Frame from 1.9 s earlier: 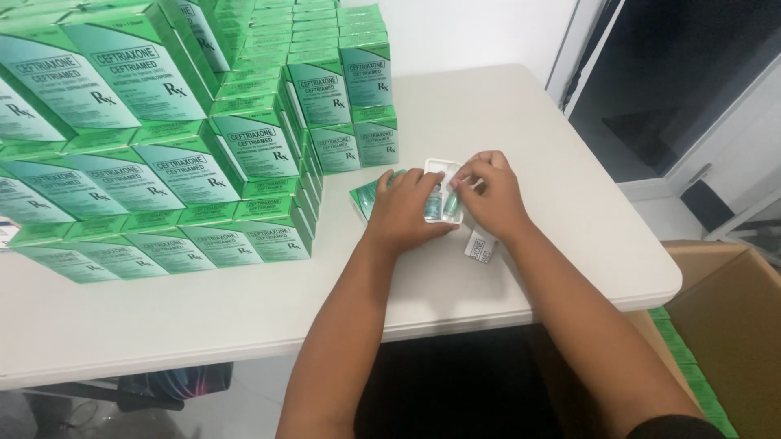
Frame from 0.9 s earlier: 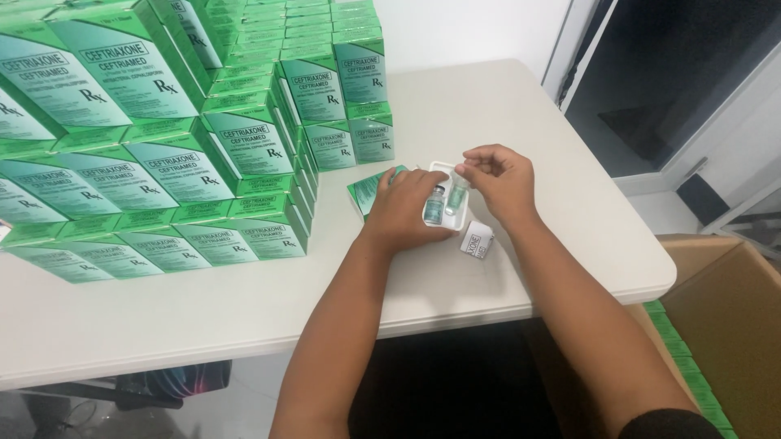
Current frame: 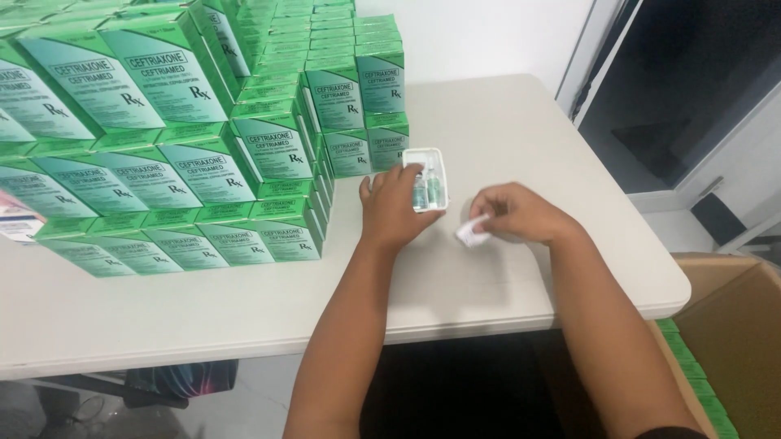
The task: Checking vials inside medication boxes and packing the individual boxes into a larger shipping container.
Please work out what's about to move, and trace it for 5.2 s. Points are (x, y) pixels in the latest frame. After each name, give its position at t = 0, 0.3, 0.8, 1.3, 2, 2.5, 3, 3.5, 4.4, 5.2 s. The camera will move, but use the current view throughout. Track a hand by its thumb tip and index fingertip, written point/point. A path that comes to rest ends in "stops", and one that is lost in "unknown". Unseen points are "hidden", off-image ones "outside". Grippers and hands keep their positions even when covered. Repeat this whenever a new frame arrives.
green Ceftriaxone box: (380, 200) (380, 200) (380, 200) (380, 200) (398, 206) (407, 207) (413, 209) (427, 199) (443, 212) (448, 204)
white plastic vial tray: (426, 179) (458, 200) (448, 188) (459, 200) (478, 179) (461, 196) (456, 198) hidden hidden hidden
folded paper leaflet: (473, 230) (467, 213) (461, 197) (462, 208) (467, 187) (454, 202) (450, 204) hidden hidden hidden
left hand: (440, 213)/(417, 167) (461, 242)/(457, 189) (464, 227)/(442, 177) (465, 241)/(454, 186) (433, 200)/(425, 190) (438, 230)/(422, 184) (449, 245)/(429, 187) (455, 223)/(443, 165) (464, 226)/(447, 171) (473, 230)/(448, 173)
right hand: (481, 240)/(475, 229) (463, 213)/(458, 188) (463, 196)/(474, 173) (473, 201)/(476, 176) (482, 185)/(490, 169) (466, 196)/(474, 185) (461, 205)/(474, 173) (452, 201)/(447, 177) (462, 199)/(445, 172) (473, 194)/(448, 160)

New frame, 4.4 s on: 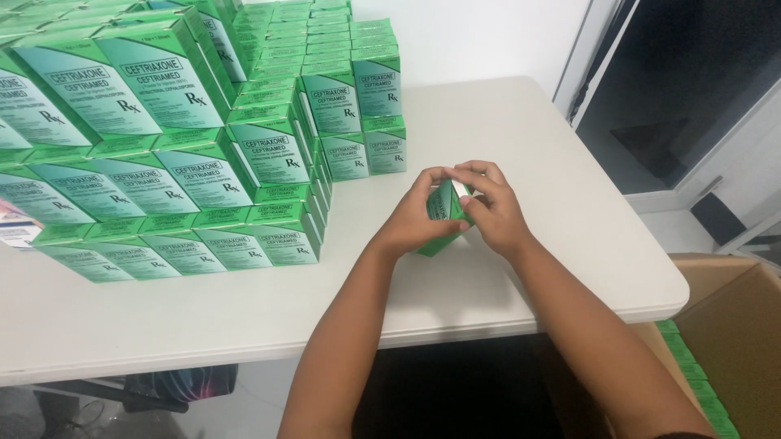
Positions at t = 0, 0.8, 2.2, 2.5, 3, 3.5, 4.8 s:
green Ceftriaxone box: (444, 215) (448, 206) outside outside hidden hidden hidden
green Ceftriaxone box: (270, 148) (270, 148) hidden hidden hidden hidden (339, 136)
left hand: (465, 228)/(448, 173) (474, 232)/(449, 175) outside outside outside outside (364, 163)/(298, 112)
right hand: (464, 201)/(446, 174) (474, 197)/(449, 162) outside outside outside (707, 302)/(704, 280) (363, 148)/(358, 106)

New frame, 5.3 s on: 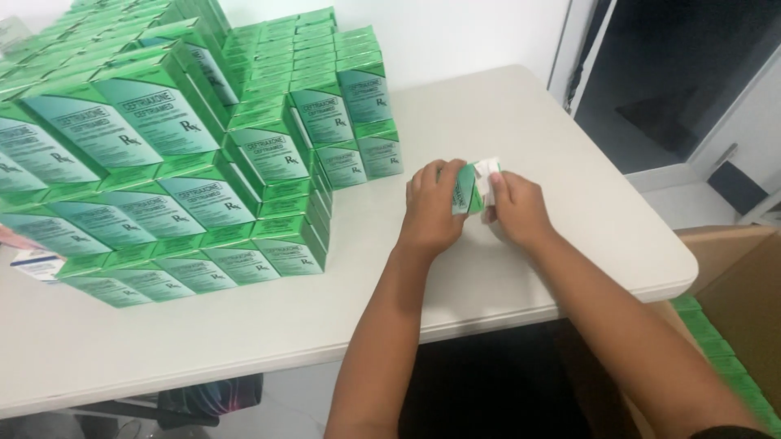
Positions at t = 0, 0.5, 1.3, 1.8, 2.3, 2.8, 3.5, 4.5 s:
green Ceftriaxone box: (464, 189) (450, 196) (430, 194) (396, 161) (425, 157) (441, 158) (381, 208) (381, 208)
white plastic vial tray: hidden hidden (476, 186) (471, 203) (461, 217) (461, 217) (467, 210) (476, 216)
small glass vial with teal label: hidden hidden (468, 185) (465, 202) hidden hidden (455, 211) (477, 202)
folded paper leaflet: hidden hidden hidden hidden hidden (471, 194) (500, 192) hidden
left hand: (462, 212)/(461, 161) (458, 212)/(475, 174) (429, 213)/(458, 168) (400, 184)/(421, 147) (450, 180)/(467, 163) (445, 181)/(472, 161) (451, 222)/(428, 167) (485, 242)/(461, 184)
right hand: (491, 172)/(484, 184) (486, 185)/(476, 185) (498, 175)/(490, 186) (498, 180)/(496, 193) (461, 207)/(454, 175) (469, 198)/(468, 187) (502, 187)/(506, 172) (492, 189)/(489, 178)

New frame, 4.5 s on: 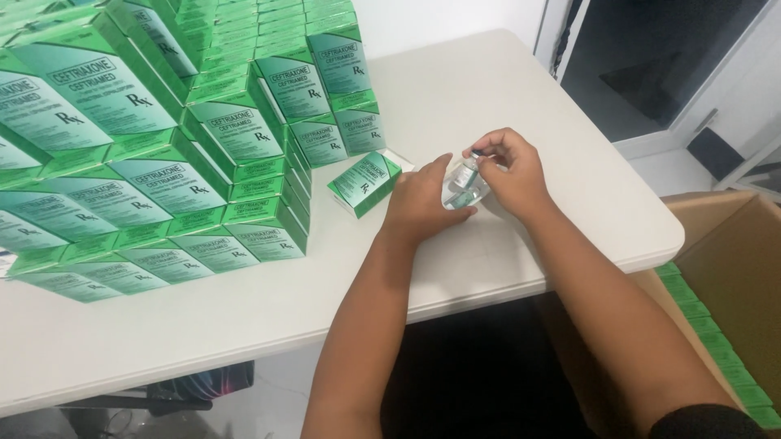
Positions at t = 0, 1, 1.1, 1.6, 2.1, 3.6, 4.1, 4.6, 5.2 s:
green Ceftriaxone box: (366, 183) (366, 183) (366, 183) (366, 183) (366, 183) (366, 183) (366, 183) (365, 182) (396, 192)
white plastic vial tray: (464, 188) (467, 189) (465, 189) (457, 187) (450, 180) (465, 179) (457, 186) (455, 192) (458, 171)
small glass vial with teal label: (465, 173) (464, 172) (459, 174) (450, 185) (443, 182) (455, 180) (444, 186) hidden hidden
folded paper leaflet: hidden hidden hidden hidden hidden (486, 154) (468, 169) (450, 195) (450, 180)
left hand: (472, 215)/(448, 154) (474, 216)/(452, 157) (474, 216)/(453, 156) (471, 209)/(454, 163) (459, 203)/(439, 177) (463, 210)/(454, 190) (436, 182)/(430, 158) (396, 170)/(391, 163) (439, 217)/(421, 167)
right hand: (481, 159)/(477, 148) (469, 155)/(468, 145) (467, 159)/(466, 149) (455, 175)/(467, 173) (468, 177)/(468, 173) (501, 149)/(509, 148) (471, 158)/(465, 160) (448, 192)/(469, 166) (455, 168)/(473, 147)

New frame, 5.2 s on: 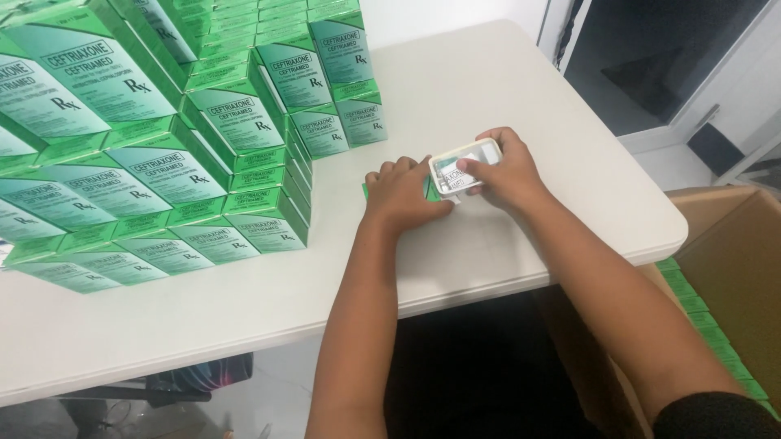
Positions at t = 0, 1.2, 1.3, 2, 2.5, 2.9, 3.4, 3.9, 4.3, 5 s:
green Ceftriaxone box: (403, 187) (417, 180) (424, 174) (440, 171) (447, 176) (442, 172) (633, 198) outside outside (772, 392)
left hand: (445, 212)/(427, 161) (452, 199)/(435, 163) (449, 190)/(435, 157) (467, 201)/(443, 142) (473, 207)/(454, 152) (467, 194)/(438, 143) (572, 204)/(588, 158) outside (766, 424)/(766, 385) (730, 409)/(725, 411)
right hand: (462, 163)/(480, 142) (463, 168)/(460, 153) (461, 165)/(455, 152) (473, 158)/(456, 142) (464, 171)/(457, 155) (453, 187)/(445, 156) (603, 200)/(597, 149) outside outside/(758, 387) (775, 424)/(765, 406)

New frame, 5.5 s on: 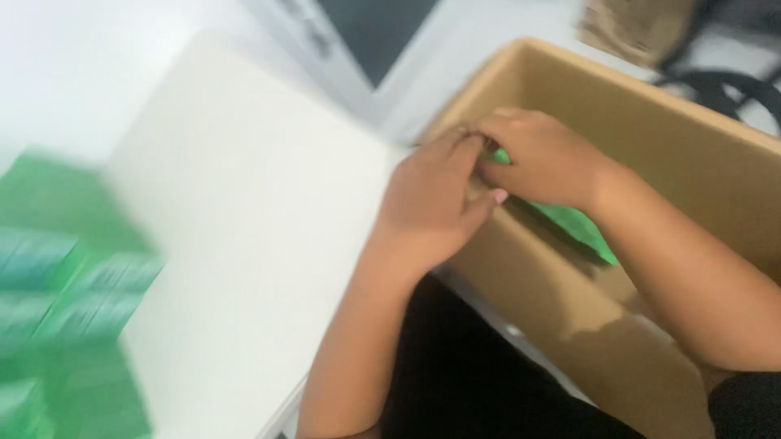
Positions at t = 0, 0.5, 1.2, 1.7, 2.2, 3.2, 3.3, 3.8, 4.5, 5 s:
green Ceftriaxone box: outside outside outside (25, 406) (143, 313) (160, 307) (161, 305) (167, 300) (150, 321) (126, 346)
white plastic vial tray: hidden hidden hidden hidden hidden hidden hidden hidden (223, 237) (207, 273)
left hand: (500, 200)/(485, 149) outside outside (146, 329)/outside (214, 287)/(137, 253) (211, 301)/(152, 252) (213, 301)/(153, 252) (211, 303)/(148, 253) (198, 321)/(140, 267) (232, 305)/(139, 252)
right hand: (481, 174)/(472, 149) (79, 438)/(69, 408) outside (105, 293)/(131, 285) (188, 232)/(208, 246) (204, 256)/(208, 256) (202, 255)/(208, 255) (196, 252)/(211, 252) (210, 196)/(221, 209) (188, 250)/(181, 222)

